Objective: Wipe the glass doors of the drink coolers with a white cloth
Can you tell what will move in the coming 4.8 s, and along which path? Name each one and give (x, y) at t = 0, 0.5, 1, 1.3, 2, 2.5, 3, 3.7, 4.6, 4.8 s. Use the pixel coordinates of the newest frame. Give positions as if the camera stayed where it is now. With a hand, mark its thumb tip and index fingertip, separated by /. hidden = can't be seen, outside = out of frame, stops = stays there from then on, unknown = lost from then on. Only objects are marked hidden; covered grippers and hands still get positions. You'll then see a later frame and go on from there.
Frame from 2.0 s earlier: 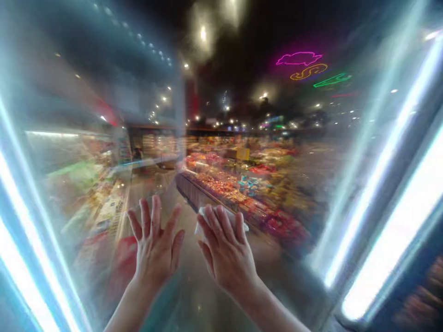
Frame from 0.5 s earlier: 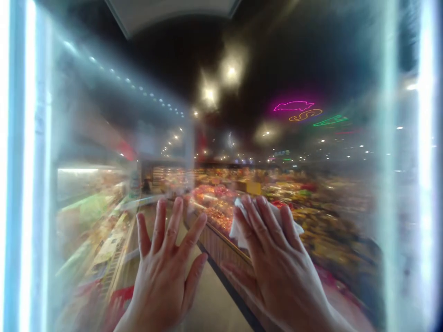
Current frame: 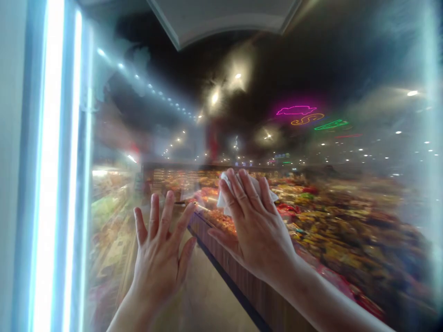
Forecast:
white cloth: (244, 194) (234, 235) (223, 205) (216, 236) (235, 282) outside (220, 293) outside outside outside
left hand: (187, 234)/(192, 205) (194, 237)/(196, 209) (174, 263)/(178, 239) (174, 260)/(177, 233) (170, 244)/(172, 211) (175, 311)/(175, 277) (174, 305)/(177, 275) (160, 321)/(154, 293) outside outside
right hand: (207, 239)/(222, 189) (206, 268)/(210, 210) (191, 260)/(198, 209) (187, 298)/(189, 243) outside/(201, 297) outside/(189, 322) outside/(195, 301) outside outside outside

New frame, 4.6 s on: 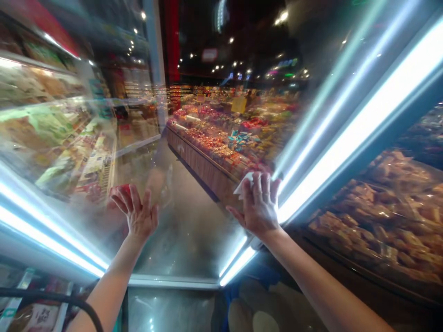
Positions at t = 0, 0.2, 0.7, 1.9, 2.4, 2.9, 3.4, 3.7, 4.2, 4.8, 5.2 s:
white cloth: (253, 184) (256, 185) (231, 205) (217, 191) (204, 180) (185, 187) (203, 62) outside outside hidden hidden
left hand: (155, 205)/(145, 192) (155, 205)/(145, 192) (167, 203)/(161, 188) (160, 189)/(166, 172) (170, 188)/(178, 171) (155, 190)/(160, 172) (163, 175)/(169, 152) (167, 98)/(165, 33) outside unknown
right hand: (227, 205)/(245, 181) (227, 207)/(245, 184) (219, 217)/(215, 200) (213, 206)/(204, 189) (198, 204)/(187, 183) (181, 202)/(165, 181) (184, 135)/(178, 58) (198, 74)/outside outside unknown

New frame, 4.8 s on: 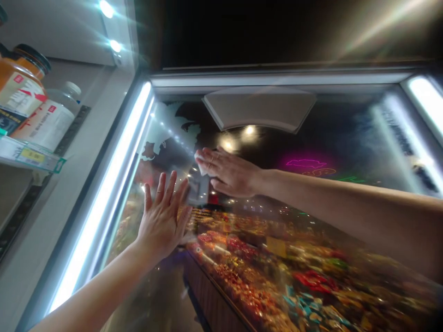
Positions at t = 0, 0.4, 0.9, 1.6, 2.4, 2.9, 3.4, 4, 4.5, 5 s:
white cloth: (207, 163) (233, 138) (260, 133) (267, 117) (256, 155) (232, 155) (219, 161) (191, 176) (203, 151) (220, 210)
left hand: (187, 207)/(188, 180) (216, 184)/(215, 157) (253, 165)/(243, 140) (255, 164)/(245, 144) (247, 176)/(237, 150) (221, 192)/(209, 162) (195, 195)/(188, 162) (173, 195)/(169, 163) (174, 198)/(170, 165) (198, 198)/(194, 164)
right hand: (210, 182)/(195, 159) (222, 160)/(216, 135) (258, 150)/(245, 129) (261, 123)/(267, 114) (267, 152)/(260, 154) (240, 159)/(235, 158) (221, 164)/(216, 163) (192, 186)/(181, 179) (191, 193)/(186, 157) (225, 251)/(202, 196)

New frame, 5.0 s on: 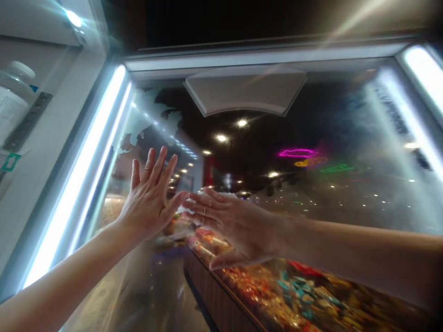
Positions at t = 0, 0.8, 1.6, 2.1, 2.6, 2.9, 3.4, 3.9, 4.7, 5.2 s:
white cloth: (206, 205) (310, 147) (289, 180) (227, 240) (197, 244) (182, 249) (242, 197) outside (389, 292) (315, 294)
left hand: (183, 193)/(176, 156) (273, 215)/(256, 171) (220, 256)/(215, 208) unknown
right hand: (211, 247)/(187, 190) (298, 191)/(280, 144) (277, 255)/(257, 188) outside/(204, 231) outside/(173, 238) (160, 329)/(152, 236) (208, 266)/(212, 199) outside/(293, 322) outside/(340, 283) outside/(282, 281)

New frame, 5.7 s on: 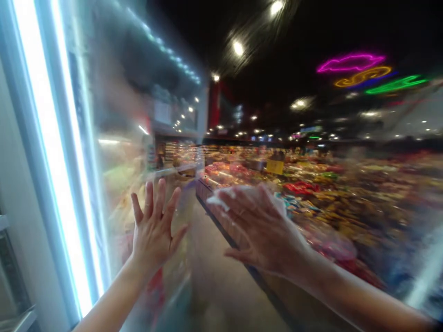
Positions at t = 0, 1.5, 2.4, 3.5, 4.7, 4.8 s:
white cloth: (244, 202) (249, 222) (348, 267) outside (367, 222) (352, 220)
left hand: (186, 220)/(178, 190) (188, 229)/(181, 206) (268, 273)/(283, 249) (252, 255)/(258, 233) (259, 249)/(269, 229) (258, 251)/(269, 229)
right hand: (219, 250)/(216, 199) (209, 248)/(231, 221) (295, 276)/(334, 253) (386, 207)/(434, 172) (325, 233)/(333, 204) (299, 245)/(311, 212)

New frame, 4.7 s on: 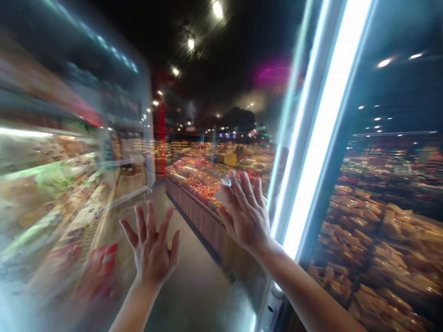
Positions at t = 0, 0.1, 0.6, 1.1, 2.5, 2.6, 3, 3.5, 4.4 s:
white cloth: (239, 193) (233, 193) (179, 249) (136, 231) (64, 120) (52, 68) (86, 23) (152, 109) (216, 160)
left hand: (176, 230)/(170, 209) (175, 232)/(171, 209) (144, 237)/(140, 214) (80, 233)/(67, 211) (58, 194)/(24, 166) (60, 193)/(25, 164) (70, 187)/(35, 157) (121, 180)/(102, 146) (161, 207)/(161, 181)
right hand: (218, 206)/(219, 182) (201, 220)/(207, 191) (163, 275)/(159, 240) (112, 267)/(107, 231) (62, 161)/(23, 112) (52, 135)/(21, 75) (74, 92)/(64, 26) (145, 152)/(129, 94) (194, 205)/(184, 158)

